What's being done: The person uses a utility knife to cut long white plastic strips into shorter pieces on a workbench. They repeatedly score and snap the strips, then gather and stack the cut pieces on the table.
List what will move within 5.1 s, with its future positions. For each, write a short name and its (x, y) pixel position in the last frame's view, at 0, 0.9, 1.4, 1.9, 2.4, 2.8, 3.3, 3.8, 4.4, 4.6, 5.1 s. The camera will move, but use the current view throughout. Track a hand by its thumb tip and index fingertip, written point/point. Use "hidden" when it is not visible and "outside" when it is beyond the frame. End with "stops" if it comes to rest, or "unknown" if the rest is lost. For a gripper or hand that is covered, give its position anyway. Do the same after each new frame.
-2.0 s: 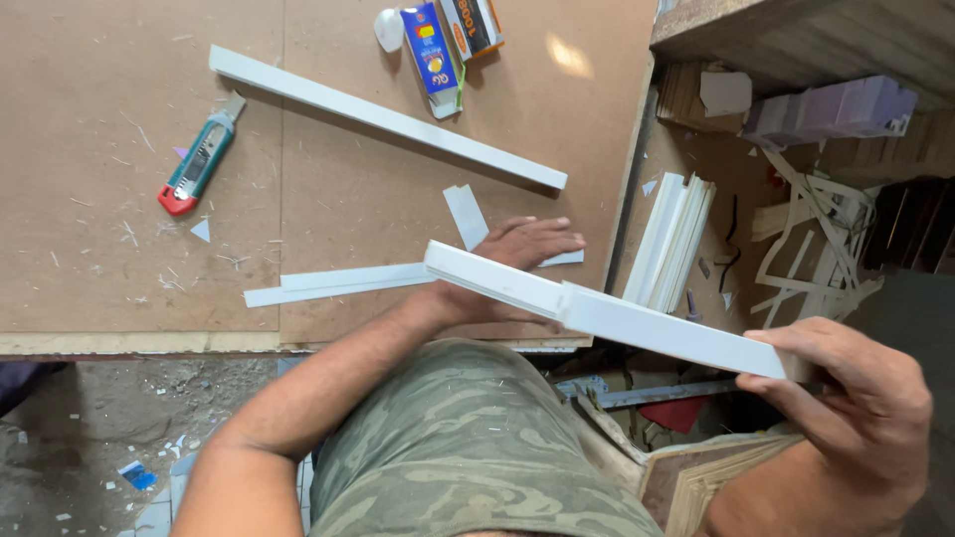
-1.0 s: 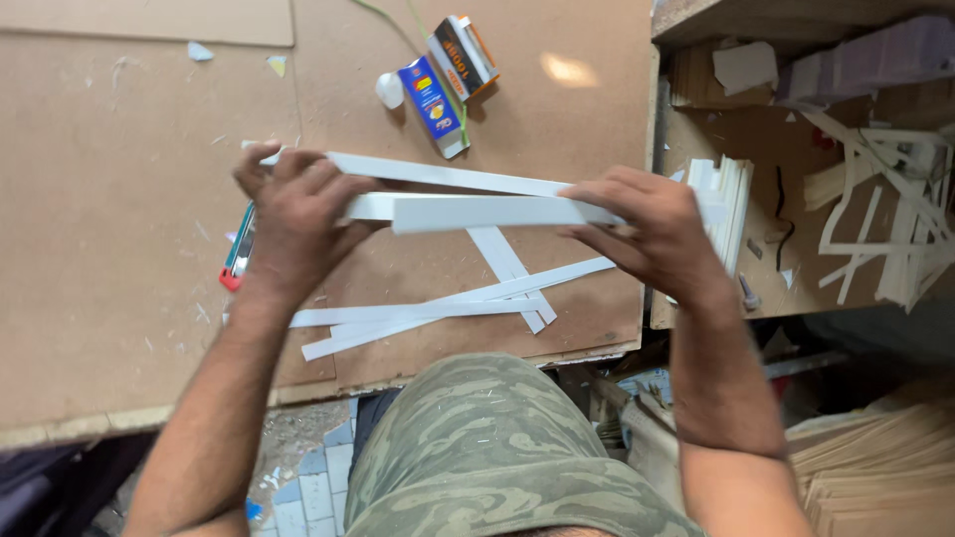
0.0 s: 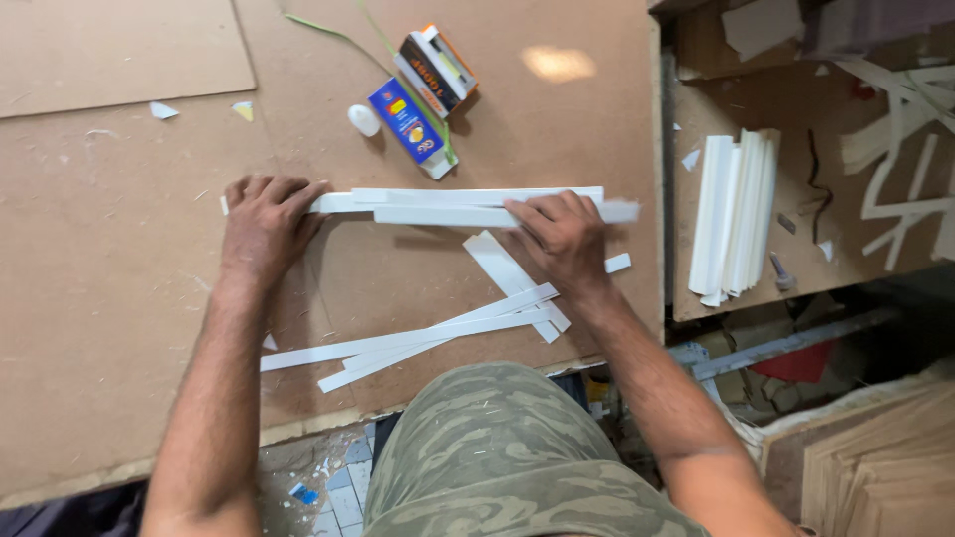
bundle of white plastic strips: (440, 201) (423, 199) (417, 202) (424, 199) (431, 198) (426, 199) (389, 206) stops
stack of long white plastic strips: (415, 201) (414, 203) (408, 203) (421, 201) (429, 202) (423, 203) (389, 210) stops
long white plastic strip: (475, 321) (475, 321) (475, 321) (475, 321) (475, 321) (475, 321) (475, 321) (475, 321) (433, 328) (418, 330) (405, 339)
pair of shorter white plastic strips: (504, 216) (484, 271) (484, 271) (484, 271) (484, 271) (484, 271) (484, 271) (484, 271) (484, 271) (484, 271) (466, 273)
shorter white plastic strip: (470, 195) (455, 199) (453, 201) (445, 198) (453, 198) (459, 175) (497, 245) (495, 240) (471, 217) (471, 217) (458, 244)
left hand: (326, 218)/(323, 184) (204, 201)/(207, 182) (258, 214)/(193, 171) (285, 211)/(288, 199) (286, 205)/(287, 200) (286, 197)/(287, 192) (318, 270)/(303, 264) (369, 341)/(360, 329) (423, 334)/(407, 318) (436, 324)/(423, 306) (450, 278)/(450, 232)
right hand: (502, 237)/(506, 207) (574, 193)/(586, 181) (570, 198)/(594, 173) (545, 205)/(548, 190) (576, 197)/(581, 184) (567, 182)/(571, 175) (579, 248)/(579, 246) (589, 237)/(591, 232) (601, 268)/(594, 256) (598, 267)/(595, 250) (538, 260)/(539, 240)

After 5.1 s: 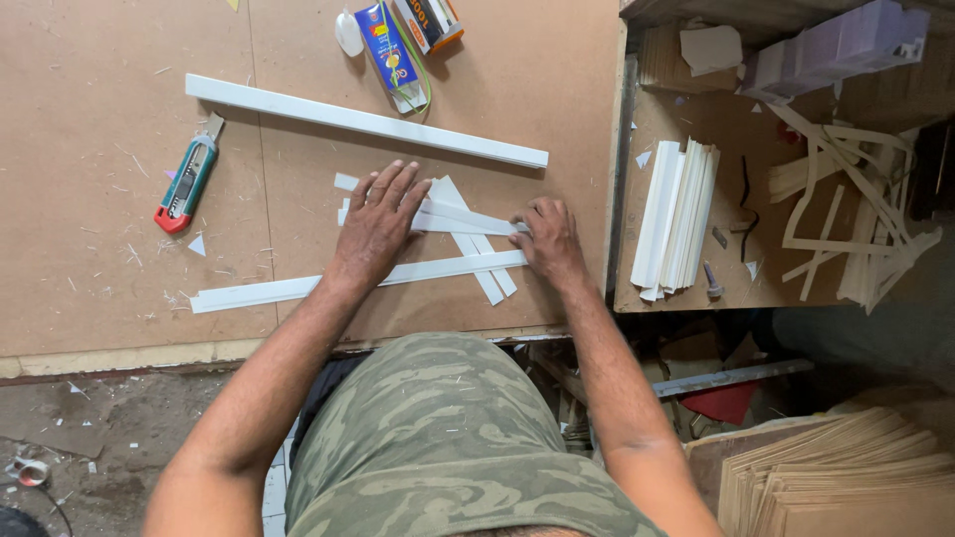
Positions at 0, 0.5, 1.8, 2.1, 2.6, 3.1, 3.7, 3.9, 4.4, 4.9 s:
long white plastic strip: (363, 279) (363, 279) (360, 284) (351, 289) (359, 276) (336, 280) (512, 273) (672, 316) outside outside
long white plastic strip: (363, 280) (363, 280) (359, 288) (350, 291) (359, 278) (333, 282) (504, 269) (658, 309) outside outside
pair of shorter white plastic strips: (436, 221) (438, 230) (440, 272) (434, 277) (433, 270) (428, 268) (533, 287) (689, 334) outside outside
shorter white plastic strip: (430, 206) (433, 230) (432, 270) (424, 276) (423, 269) (413, 266) (495, 269) (627, 302) outside outside
left hand: (416, 236)/(426, 183) (417, 236)/(422, 218) (381, 289)/(384, 270) (372, 291)/(386, 267) (364, 287)/(381, 259) (361, 288)/(376, 261) (458, 228)/(470, 221) (575, 208)/(582, 198) (826, 313)/(868, 278) (782, 271)/(822, 241)
right hand: (506, 236)/(511, 214) (522, 226)/(496, 210) (493, 269)/(489, 259) (487, 274)/(487, 254) (498, 267)/(509, 244) (482, 276)/(504, 243) (562, 306)/(569, 301) (696, 384)/(697, 384) outside outside

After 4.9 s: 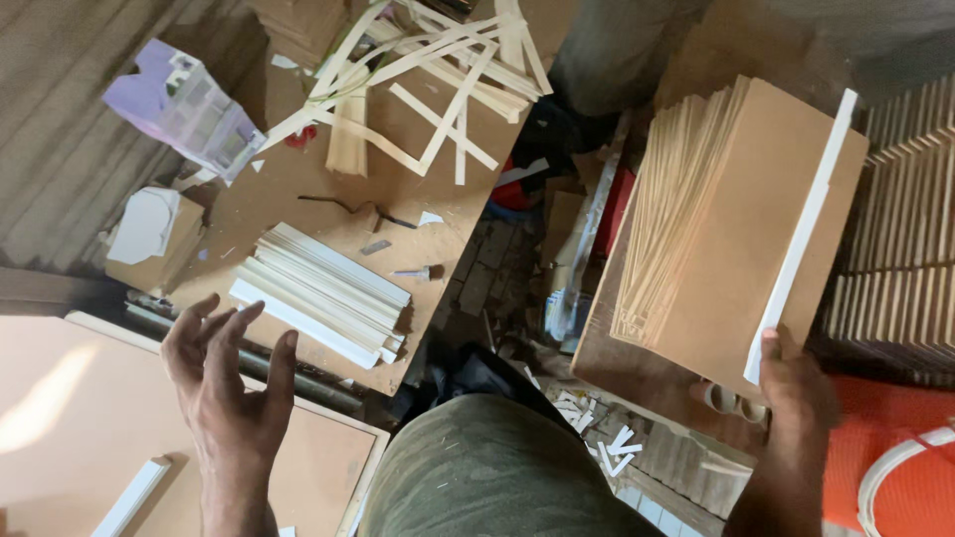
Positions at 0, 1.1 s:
long white plastic strip: (803, 236) (311, 79)
long white plastic strip: (803, 236) (311, 79)
pair of shorter white plastic strips: (788, 280) (321, 112)
shorter white plastic strip: (788, 280) (321, 112)
left hand: (293, 338)/(256, 305) (385, 208)/(262, 171)
right hand: (767, 335)/(784, 350) (407, 178)/(372, 148)

